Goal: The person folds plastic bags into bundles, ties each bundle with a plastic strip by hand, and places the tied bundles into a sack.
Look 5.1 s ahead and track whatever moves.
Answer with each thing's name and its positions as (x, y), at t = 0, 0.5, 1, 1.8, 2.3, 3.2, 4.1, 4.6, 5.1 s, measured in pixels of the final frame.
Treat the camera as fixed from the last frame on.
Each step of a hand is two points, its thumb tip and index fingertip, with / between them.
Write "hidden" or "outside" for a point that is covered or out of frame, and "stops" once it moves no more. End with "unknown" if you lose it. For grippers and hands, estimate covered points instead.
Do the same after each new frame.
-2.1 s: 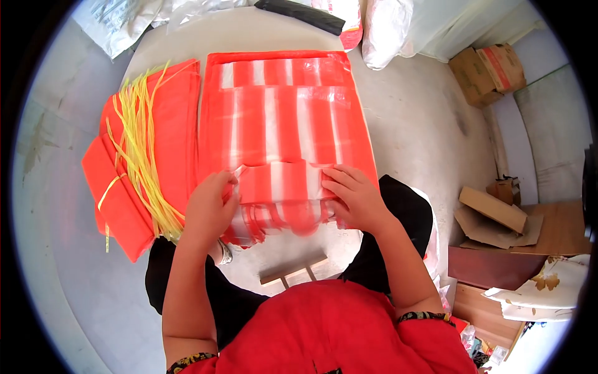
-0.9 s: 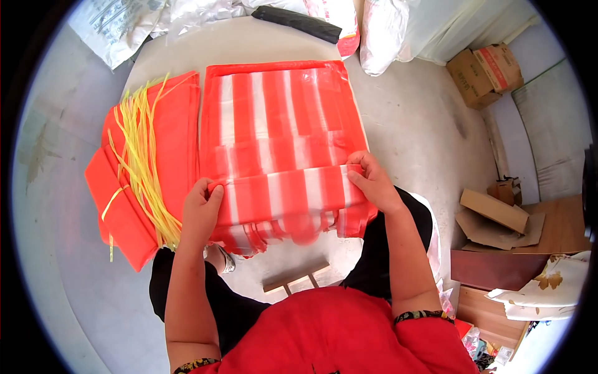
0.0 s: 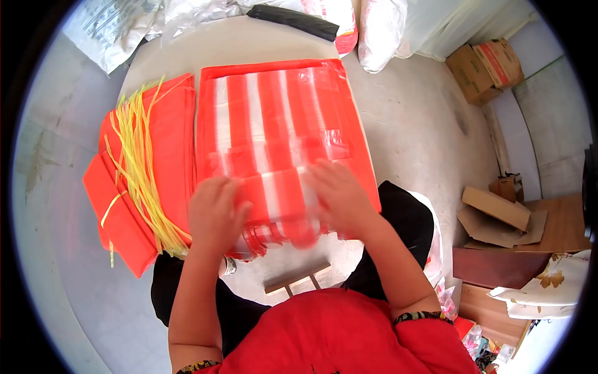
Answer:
bundle of red-and-white striped plastic bags: (278, 187) (278, 185) (282, 194) (279, 171) (269, 189) (266, 186) (276, 182) (258, 162) (263, 168)
left hand: (244, 206)/(235, 180) (244, 222)/(249, 186) (223, 205)/(220, 185) (242, 185)/(251, 162) (243, 221)/(242, 195) (258, 210)/(251, 169) (255, 213)/(257, 181) (264, 229)/(265, 197) (270, 234)/(267, 195)
right hand: (310, 204)/(308, 175) (326, 207)/(312, 171) (341, 191)/(336, 175) (326, 184)/(310, 163) (307, 178)/(302, 164) (266, 229)/(263, 222) (298, 187)/(298, 157) (242, 217)/(228, 185) (269, 169)/(278, 136)

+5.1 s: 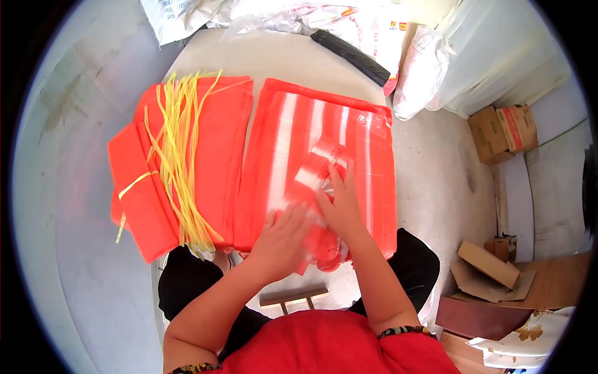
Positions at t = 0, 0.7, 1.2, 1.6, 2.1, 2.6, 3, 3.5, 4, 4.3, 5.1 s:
bundle of red-and-white striped plastic bags: (313, 192) (307, 205) (304, 204) (308, 206) (313, 212) (306, 208) (305, 209) (302, 205) (297, 209) (299, 210) (304, 213)
yellow plastic tying strip: hidden hidden (180, 198) (226, 186) (279, 192) (262, 192) (338, 216) (285, 180) (278, 189) (271, 189) (301, 207)
left hand: (304, 252)/(312, 216) (236, 213)/(231, 201) (188, 205)/(181, 194) (204, 190)/(232, 195) (303, 214)/(303, 205) (293, 213)/(291, 198) (291, 213)/(281, 202) (278, 206)/(275, 195) (262, 208)/(259, 203) (285, 217)/(291, 200) (296, 211)/(292, 211)
right hand: (318, 194)/(331, 166) (305, 209)/(333, 164) (302, 206)/(329, 162) (311, 202)/(321, 177) (316, 209)/(337, 179) (335, 213)/(333, 196) (351, 217)/(348, 225) (295, 204)/(289, 192) (290, 209)/(286, 198) (286, 208)/(284, 202) (308, 209)/(306, 204)

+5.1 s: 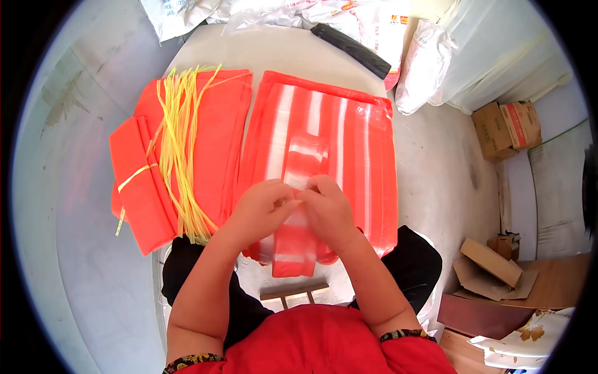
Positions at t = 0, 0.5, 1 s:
left hand: (292, 202)/(287, 201) (279, 200)/(274, 203) (267, 200)/(258, 202)

